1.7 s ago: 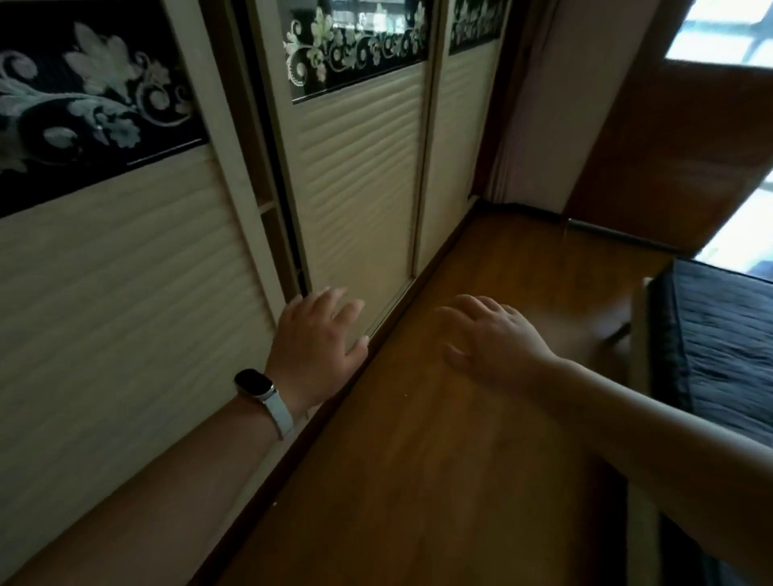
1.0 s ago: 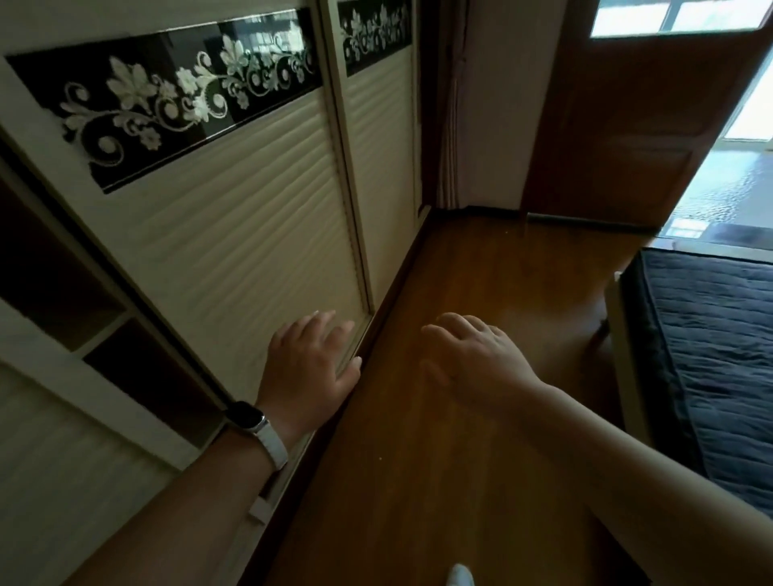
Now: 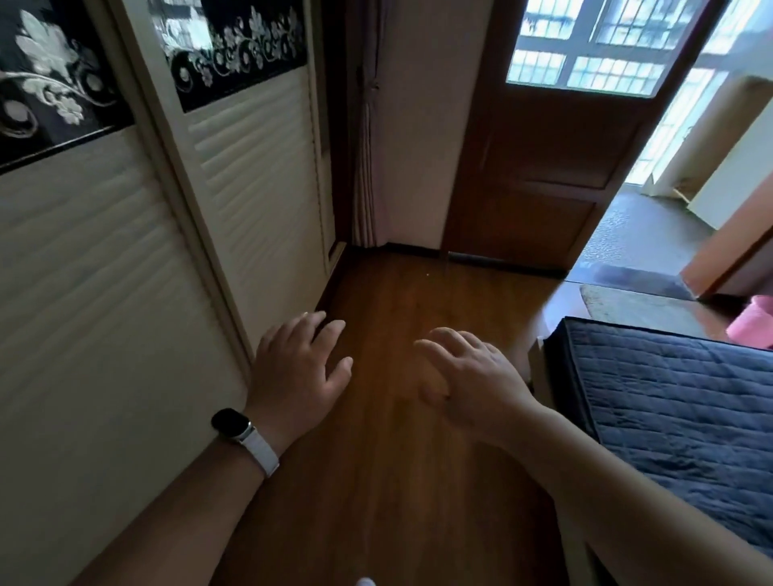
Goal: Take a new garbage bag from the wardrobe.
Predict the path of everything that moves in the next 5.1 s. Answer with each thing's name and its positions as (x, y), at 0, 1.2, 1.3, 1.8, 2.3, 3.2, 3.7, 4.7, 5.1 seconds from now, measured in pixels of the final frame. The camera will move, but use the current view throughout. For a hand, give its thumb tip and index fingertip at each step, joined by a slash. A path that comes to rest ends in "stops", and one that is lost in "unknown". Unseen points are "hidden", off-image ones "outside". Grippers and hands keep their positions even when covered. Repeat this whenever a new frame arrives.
sliding wardrobe door with black floral band: (251, 133) (251, 133) (251, 133) (251, 133) (225, 42) (238, 38) (272, 29) (296, 14) (257, 49)
left hand: (347, 360)/(337, 329) (313, 193)/(295, 179) (299, 181)/(280, 166) (210, 99)/(188, 74) (163, 71)/(143, 33) (204, 62)/(194, 31) (236, 56)/(231, 27) (258, 52)/(252, 30) (258, 72)/(253, 52)
right hand: (415, 384)/(415, 349) (359, 172)/(344, 161) (347, 164)/(332, 153) (269, 104)/(253, 90) (193, 58)/(179, 28) (213, 61)/(207, 23) (243, 52)/(239, 18) (262, 49)/(258, 24) (272, 52)/(266, 36)

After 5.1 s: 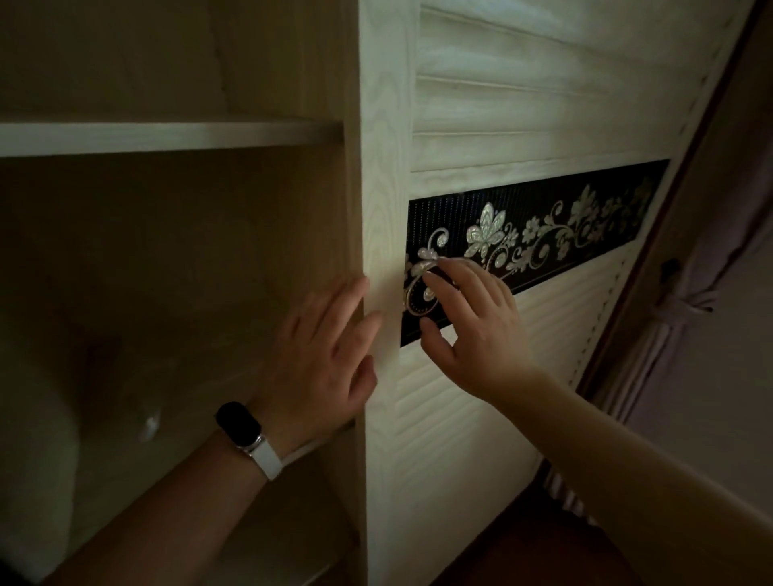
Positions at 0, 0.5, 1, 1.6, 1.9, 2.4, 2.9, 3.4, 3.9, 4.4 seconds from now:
translucent plastic garbage bag: (199, 405) (199, 405) (199, 405) (170, 359) (113, 365) (48, 491) hidden hidden outside outside
left hand: (368, 351)/(371, 310) (202, 447)/(191, 406) (179, 454)/(148, 423) (172, 437)/(172, 440) (180, 437)/(181, 437) (216, 489)/(220, 488) outside outside outside outside
right hand: (426, 311)/(429, 273) (278, 424)/(285, 389) (267, 382)/(284, 342) (277, 385)/(282, 394) (247, 406)/(260, 411) (264, 466)/(265, 468) outside outside outside unknown

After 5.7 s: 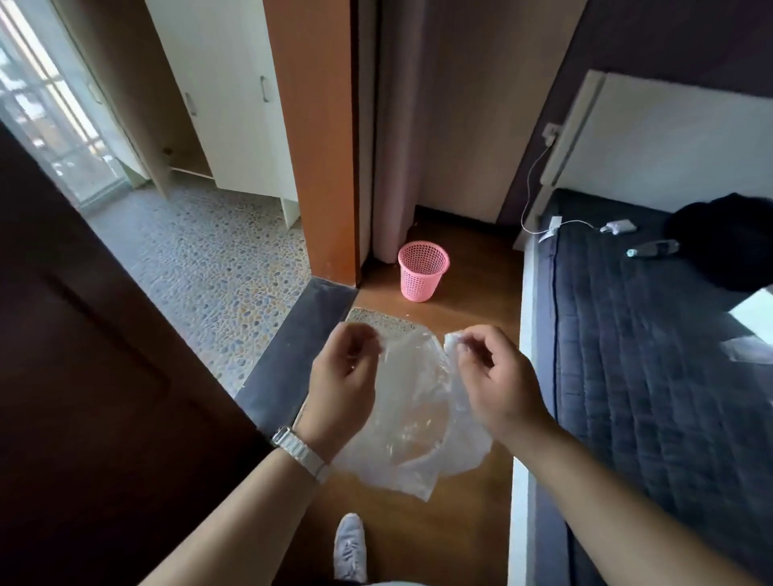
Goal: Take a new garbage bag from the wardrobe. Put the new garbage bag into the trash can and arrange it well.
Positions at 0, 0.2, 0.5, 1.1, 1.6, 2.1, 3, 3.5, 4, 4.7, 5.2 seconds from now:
translucent plastic garbage bag: (413, 411) (439, 324) (484, 256) (555, 182) (526, 149) (492, 116) (454, 167) (469, 213) (510, 222) (456, 214) (433, 248)
left hand: (375, 340)/(379, 344) (411, 271)/(415, 273) (460, 215)/(464, 214) (535, 144)/(539, 145) (505, 126)/(506, 125) (470, 108)/(470, 107) (443, 172)/(443, 169) (461, 211)/(462, 209) (492, 207)/(495, 200) (445, 203)/(446, 203) (427, 255)/(428, 255)
right hand: (462, 349)/(457, 343) (489, 284)/(485, 279) (530, 238)/(528, 237) (580, 168)/(580, 165) (546, 132)/(546, 129) (504, 100)/(504, 98) (455, 161)/(457, 159) (463, 203)/(462, 203) (490, 205)/(490, 205) (456, 207)/(442, 210) (436, 248)/(421, 244)

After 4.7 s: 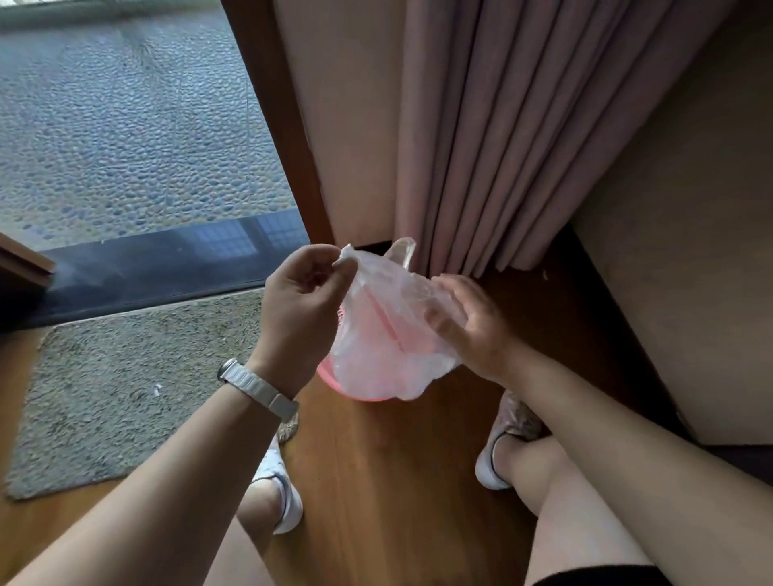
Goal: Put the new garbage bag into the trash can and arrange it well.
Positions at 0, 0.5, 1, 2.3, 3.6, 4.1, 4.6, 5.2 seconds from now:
translucent plastic garbage bag: (389, 326) (351, 335) (351, 345) (355, 346) (369, 344) (376, 344) (375, 352) (371, 360)
left hand: (352, 258)/(350, 261) (285, 333)/(285, 337) (306, 343)/(302, 346) (308, 349)/(330, 341) (331, 368)/(330, 359) (332, 369)/(331, 356) (306, 387)/(315, 391) (300, 395)/(312, 397)
right hand: (427, 310)/(430, 281) (366, 344)/(377, 305) (359, 362)/(366, 336) (394, 336)/(396, 339) (415, 352)/(409, 352) (428, 356)/(430, 355) (451, 368)/(442, 369) (449, 379)/(440, 379)

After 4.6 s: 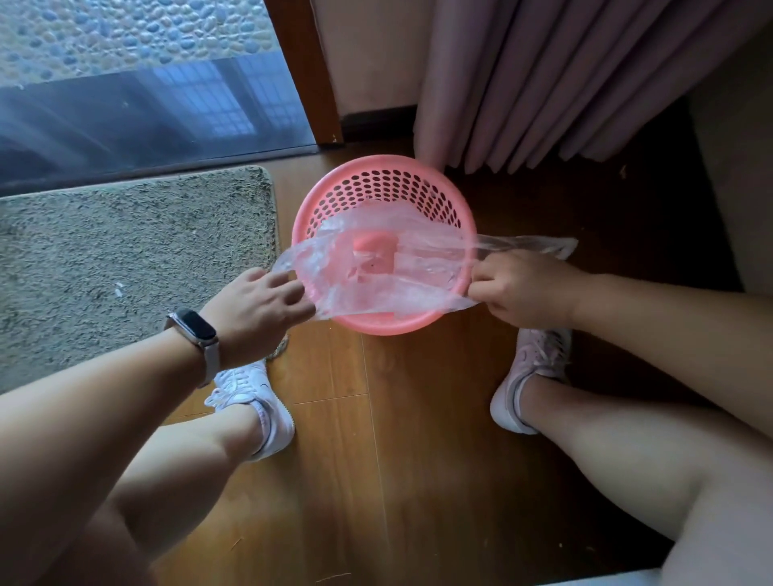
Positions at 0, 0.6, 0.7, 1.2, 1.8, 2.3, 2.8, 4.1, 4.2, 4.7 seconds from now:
translucent plastic garbage bag: (384, 266) (378, 275) (377, 272) (379, 257) (369, 282) (375, 277) (379, 272) (382, 255) (385, 268) (389, 260)
pink perforated trash can: (384, 244) (384, 244) (384, 244) (384, 244) (373, 267) (379, 260) (379, 257) (383, 251) (385, 265) (389, 260)
left hand: (282, 310)/(296, 315) (277, 318)/(296, 319) (275, 310)/(303, 302) (304, 254)/(313, 273) (279, 262)/(286, 269) (299, 243)/(285, 251) (308, 211)/(298, 221) (317, 176)/(322, 180) (335, 187)/(333, 169) (344, 172)/(342, 175)
right hand: (492, 296)/(479, 297) (484, 308)/(471, 306) (477, 302)/(461, 291) (450, 262)/(457, 234) (447, 274)/(443, 238) (454, 263)/(461, 262) (443, 221)/(446, 214) (440, 163)/(444, 172) (434, 164)/(440, 173) (416, 167)/(420, 169)

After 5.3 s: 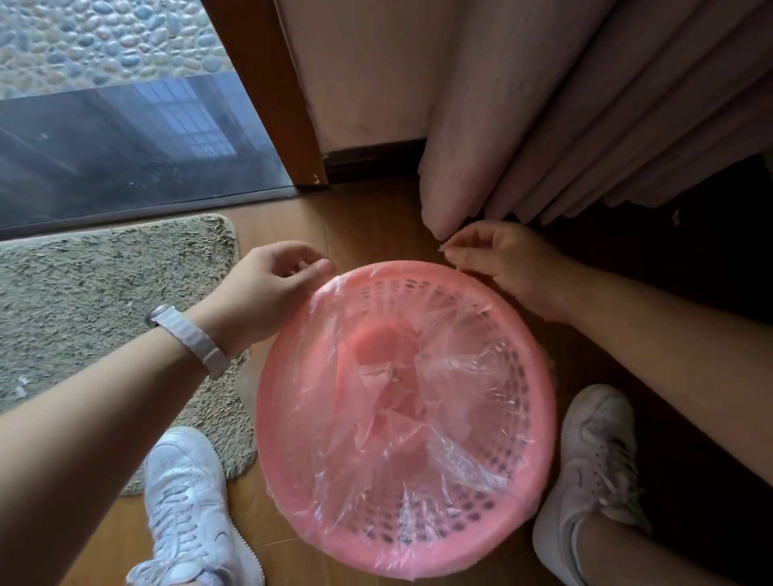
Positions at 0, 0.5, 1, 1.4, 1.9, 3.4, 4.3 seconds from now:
translucent plastic garbage bag: (405, 411) (410, 420) (416, 366) (418, 407) (397, 334) (415, 383) (405, 371)
pink perforated trash can: (405, 416) (407, 423) (416, 366) (416, 403) (393, 334) (413, 381) (404, 368)
left hand: (336, 264)/(332, 278) (428, 279)/(412, 254) (330, 278)/(303, 278) (451, 281)/(440, 240) (326, 231)/(302, 262) (408, 250)/(385, 223) (372, 238)/(361, 219)
right hand: (447, 255)/(442, 256) (463, 305)/(485, 305) (497, 294)/(503, 259) (444, 276)/(468, 278) (489, 270)/(503, 241) (463, 281)/(478, 237) (468, 256)/(467, 221)

